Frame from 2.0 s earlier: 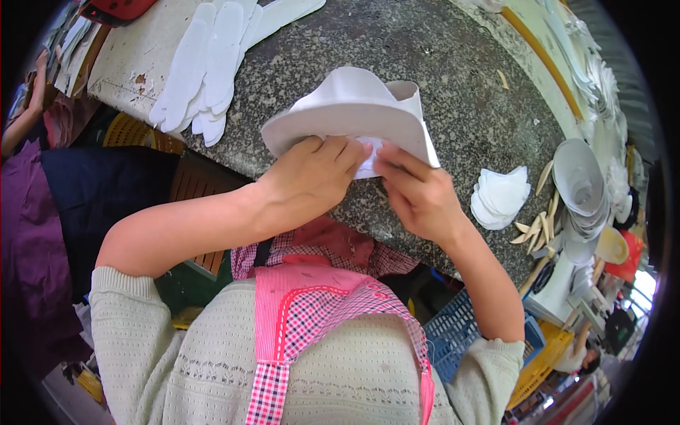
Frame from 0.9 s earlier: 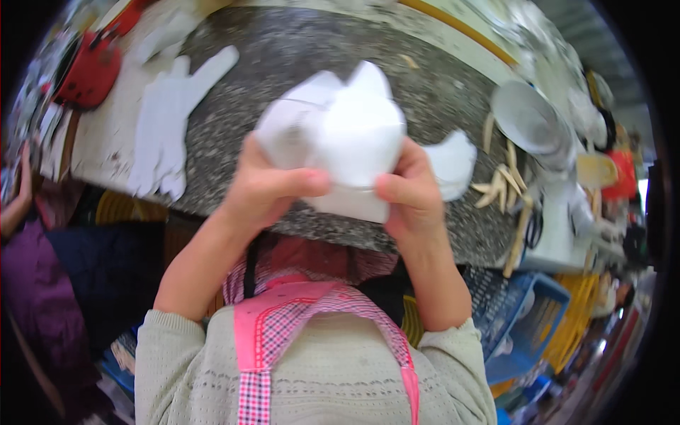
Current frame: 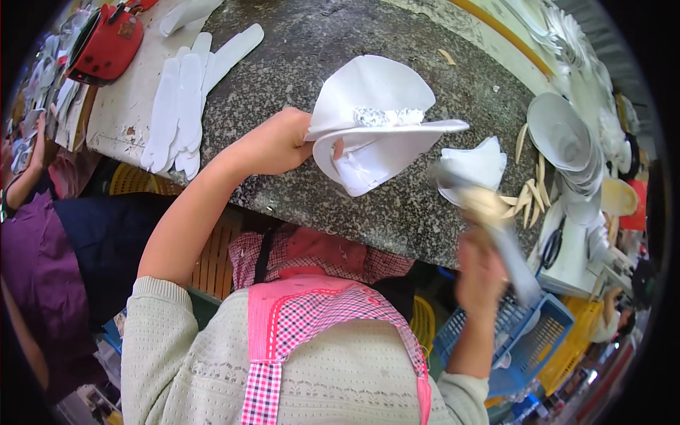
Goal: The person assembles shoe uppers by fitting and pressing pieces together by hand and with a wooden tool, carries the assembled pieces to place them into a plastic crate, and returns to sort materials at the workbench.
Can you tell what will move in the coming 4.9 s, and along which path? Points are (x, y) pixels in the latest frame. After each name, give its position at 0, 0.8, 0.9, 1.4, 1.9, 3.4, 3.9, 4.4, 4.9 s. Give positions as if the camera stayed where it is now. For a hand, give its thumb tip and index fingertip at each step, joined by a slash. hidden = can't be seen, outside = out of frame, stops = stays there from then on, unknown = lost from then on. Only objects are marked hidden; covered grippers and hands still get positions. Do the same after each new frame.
white shoe upper with glittery bow: (372, 125) (365, 107) (342, 93) (392, 101) (331, 95) (305, 136) (309, 132) (316, 127) (370, 123)
hammer with wooden handle: (484, 223) (541, 243) (550, 260) (535, 259) stops
left hand: (319, 149)/(337, 145) (327, 155)/(340, 141) (329, 144)/(345, 123) (369, 128)/(399, 90) (316, 134)/(328, 114) (277, 173)/(291, 115) (282, 176)/(297, 135) (284, 168)/(305, 135) (299, 151)/(308, 136)
right hand: (467, 244)/(483, 219) (523, 252)/(529, 243) (542, 263)/(549, 261) (512, 213)/(528, 181) (506, 156)/(517, 149) (339, 151)/(327, 136) (333, 143)/(328, 132) (335, 135)/(339, 136) (361, 156)/(357, 135)

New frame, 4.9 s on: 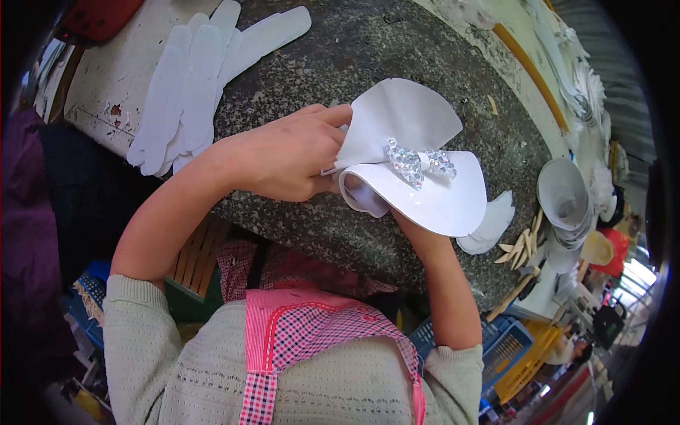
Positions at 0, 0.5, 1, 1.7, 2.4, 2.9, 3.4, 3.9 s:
white shoe upper with glittery bow: (409, 161) (411, 156) (410, 150) (398, 123) (472, 206) (457, 197) (473, 216) (460, 210)
left hand: (335, 183)/(346, 166) (343, 181)/(347, 164) (347, 179)/(353, 161) (338, 182)/(358, 160) (442, 273)/(459, 233) (413, 262)/(424, 235) (421, 244)/(427, 220) (392, 242)/(388, 226)
right hand: (385, 186)/(385, 163) (384, 173)/(384, 155) (383, 171)/(383, 153) (377, 200)/(385, 177) (502, 248)/(479, 186) (487, 239)/(452, 169) (466, 231)/(483, 187) (429, 227)/(453, 205)

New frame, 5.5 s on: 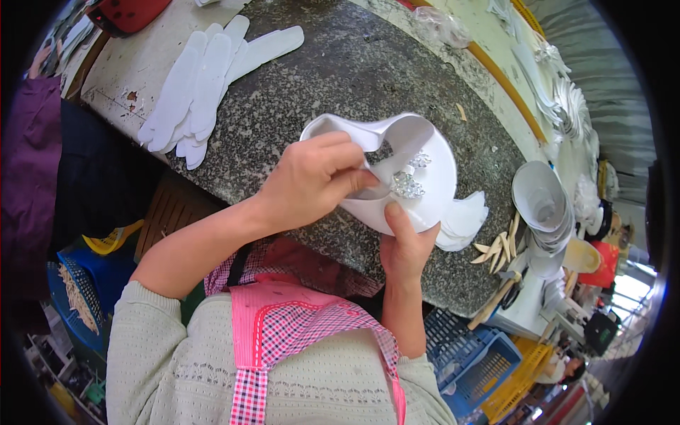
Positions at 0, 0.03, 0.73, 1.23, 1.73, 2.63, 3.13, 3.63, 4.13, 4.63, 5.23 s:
white shoe upper with glittery bow: (393, 170) (395, 166) (391, 155) (400, 154) (394, 164) (385, 194) (392, 199) (413, 178) (377, 268) (383, 249) (384, 245)
left hand: (363, 186)/(357, 165) (363, 184)/(355, 166) (353, 206)/(358, 194) (354, 231)/(367, 200) (359, 207)/(373, 194) (379, 183)/(378, 177) (413, 184)/(410, 180) (404, 210)/(409, 174) (382, 260)/(381, 247) (377, 262)/(371, 243) (369, 243)/(352, 221)
right hand: (388, 204)/(413, 170) (387, 204)/(414, 169) (424, 199)/(423, 167) (403, 208)/(417, 188) (403, 202)/(404, 171) (411, 206)/(419, 177) (403, 231)/(411, 197) (421, 220)/(420, 188) (404, 271)/(424, 247) (396, 271)/(409, 255) (415, 272)/(421, 253)

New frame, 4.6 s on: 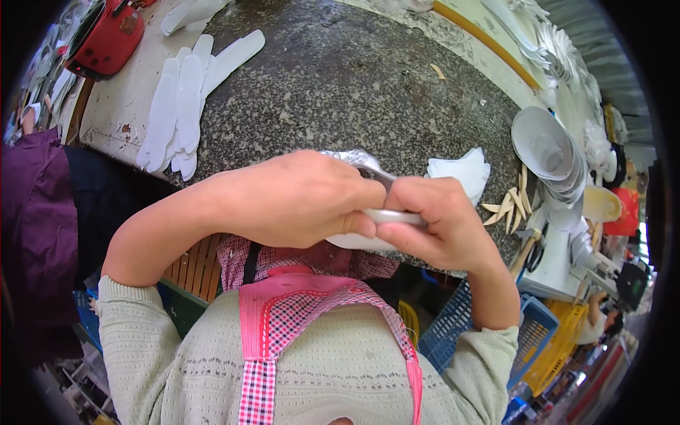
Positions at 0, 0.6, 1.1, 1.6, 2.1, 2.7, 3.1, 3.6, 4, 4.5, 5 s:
white shoe upper with glittery bow: (367, 218) (370, 210) (433, 140) (336, 113) (295, 90) (362, 139) (343, 137) (340, 133) (341, 137) (398, 155) (390, 190)
left hand: (360, 232)/(353, 214) (343, 211)/(330, 195) (351, 197)/(370, 170) (308, 154)/(323, 124) (282, 173)/(296, 142) (322, 205)/(341, 172) (298, 180)/(315, 157) (297, 189)/(316, 163) (279, 168)/(307, 157) (353, 135)/(361, 115) (364, 126)/(370, 106)
right hand: (383, 239)/(397, 222) (405, 238)/(412, 218) (475, 194)/(440, 165) (356, 162)/(347, 129) (361, 132)/(363, 124) (384, 200)/(377, 179) (345, 208)/(338, 168) (350, 200)/(339, 169) (362, 227)/(350, 194) (446, 190)/(438, 144) (458, 175)/(438, 159)

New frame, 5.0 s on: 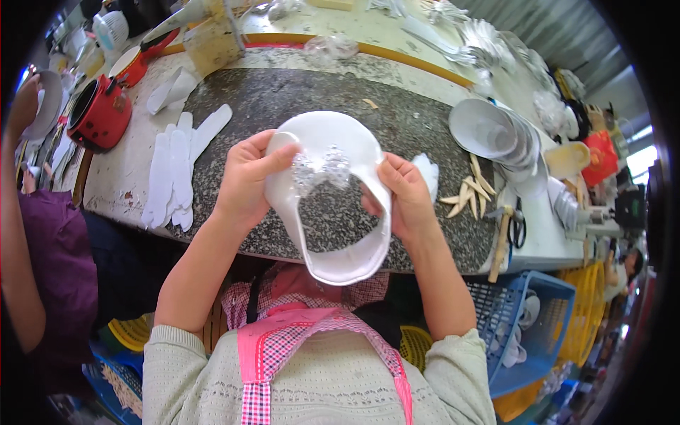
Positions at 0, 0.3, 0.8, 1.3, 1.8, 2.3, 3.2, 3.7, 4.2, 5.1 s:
white shoe upper with glittery bow: (329, 191) (315, 236) (392, 281) (433, 119) (488, 126) (463, 144) (560, 180) (599, 293) (574, 383) hidden
stack of nested white shoe uppers: (497, 136) (497, 136) (497, 136) (497, 136) (497, 136) (499, 146) (583, 216) (601, 334) (561, 418) hidden
left hand: (297, 151)/(303, 139) (281, 232)/(282, 193) (353, 262)/(367, 232) (326, 201)/(332, 184) (422, 185)/(429, 172) (516, 165)/(495, 147) (562, 227)/(552, 208) (571, 335)/(574, 315) (558, 404)/(545, 394) unknown
right hand: (376, 164)/(362, 161) (380, 245)/(360, 226) (452, 298)/(435, 280) (454, 167)/(452, 158) (526, 166)/(540, 152) (512, 149)/(511, 157) (587, 247)/(581, 264) (592, 345)/(586, 370) outside unknown

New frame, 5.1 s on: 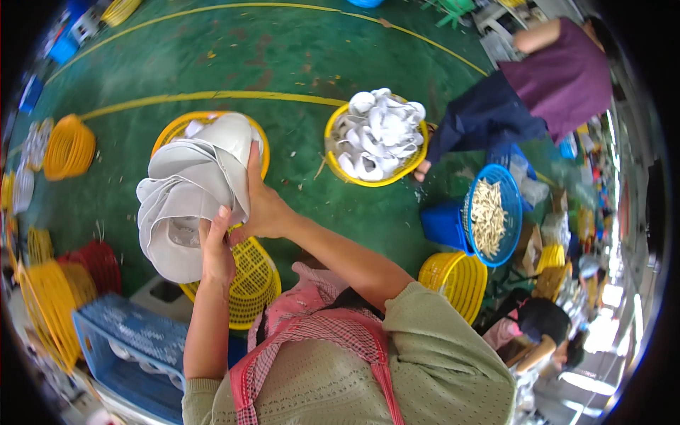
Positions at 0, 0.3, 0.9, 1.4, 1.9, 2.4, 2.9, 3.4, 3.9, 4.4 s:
white shoe upper with glittery bow: (175, 236) (205, 133) (180, 26) (103, 59) (24, 136) hidden hidden hidden (66, 377) hidden
stack of nested white shoe uppers: (197, 191) (229, 78) (168, 17) (93, 56) hidden hidden hidden hidden (70, 384) hidden
left hand: (224, 209)/(220, 193) (273, 95)/(266, 105) outside/(199, 7) (112, 23)/(107, 42) (25, 118)/(21, 132) (19, 216)/(22, 225) (73, 198)/(76, 195) (48, 242)/(53, 241) (48, 239)/(53, 236) (53, 221)/(60, 220)
right hand: (227, 233)/(262, 142) (252, 123)/(284, 64) (190, 12)/outside (104, 39)/(105, 33) (22, 130)/(23, 136) unknown

